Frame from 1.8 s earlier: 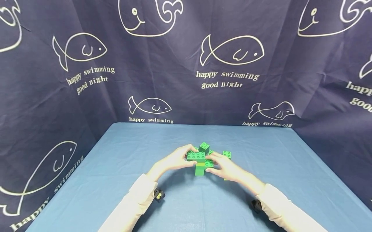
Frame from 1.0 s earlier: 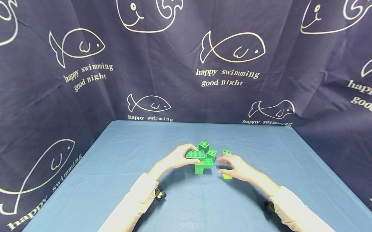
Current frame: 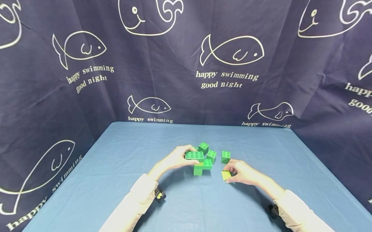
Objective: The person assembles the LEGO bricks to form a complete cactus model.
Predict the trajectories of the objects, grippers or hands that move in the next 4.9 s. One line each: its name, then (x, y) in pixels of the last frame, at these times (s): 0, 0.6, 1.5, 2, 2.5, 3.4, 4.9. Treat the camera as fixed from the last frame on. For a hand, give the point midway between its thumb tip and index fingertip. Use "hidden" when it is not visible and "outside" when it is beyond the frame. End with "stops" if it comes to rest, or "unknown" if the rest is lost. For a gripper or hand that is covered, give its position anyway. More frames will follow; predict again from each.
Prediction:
yellow-green flat LEGO piece: (227, 175) (225, 174) (224, 167) (219, 163) (213, 160) stops
right hand: (229, 178) (228, 176) (226, 168) (220, 164) (214, 162) (211, 162) (211, 163)

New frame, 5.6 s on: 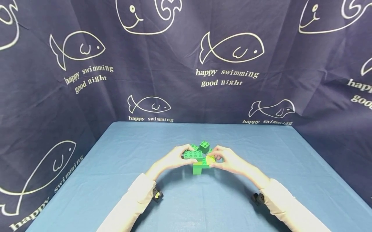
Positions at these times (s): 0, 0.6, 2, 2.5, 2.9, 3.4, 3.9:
right hand: (212, 162) (219, 156) (227, 152) (228, 154) stops

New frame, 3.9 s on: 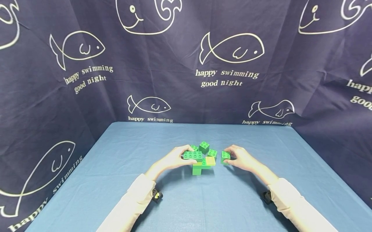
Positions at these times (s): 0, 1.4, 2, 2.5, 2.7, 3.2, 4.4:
green square LEGO brick: (226, 157) (226, 156) (223, 153) (221, 153) (219, 153) (217, 154) (216, 156)
right hand: (228, 157) (228, 155) (225, 153) (223, 153) (221, 153) (219, 155) (219, 156)

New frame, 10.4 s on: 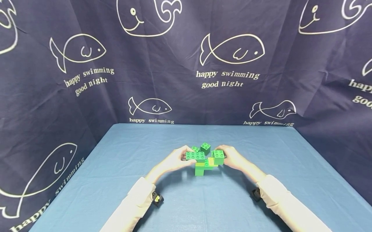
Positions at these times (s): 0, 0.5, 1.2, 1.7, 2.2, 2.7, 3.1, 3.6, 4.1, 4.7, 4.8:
green square LEGO brick: (214, 153) (218, 151) (219, 146) (218, 144) (217, 143) (214, 142) (210, 142) (205, 145) (202, 148) stops
right hand: (220, 156) (222, 153) (224, 146) (222, 144) (221, 141) (217, 141) (214, 142) (209, 145) (205, 149) stops

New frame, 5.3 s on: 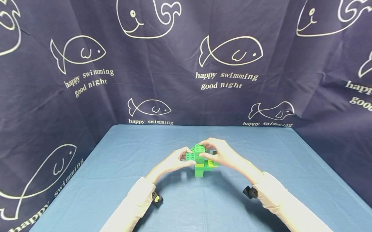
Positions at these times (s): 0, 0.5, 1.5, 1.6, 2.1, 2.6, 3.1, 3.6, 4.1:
right hand: (203, 151) (203, 152) (203, 153) (203, 152) (203, 152) (205, 152) (211, 149) (213, 146) (212, 144)

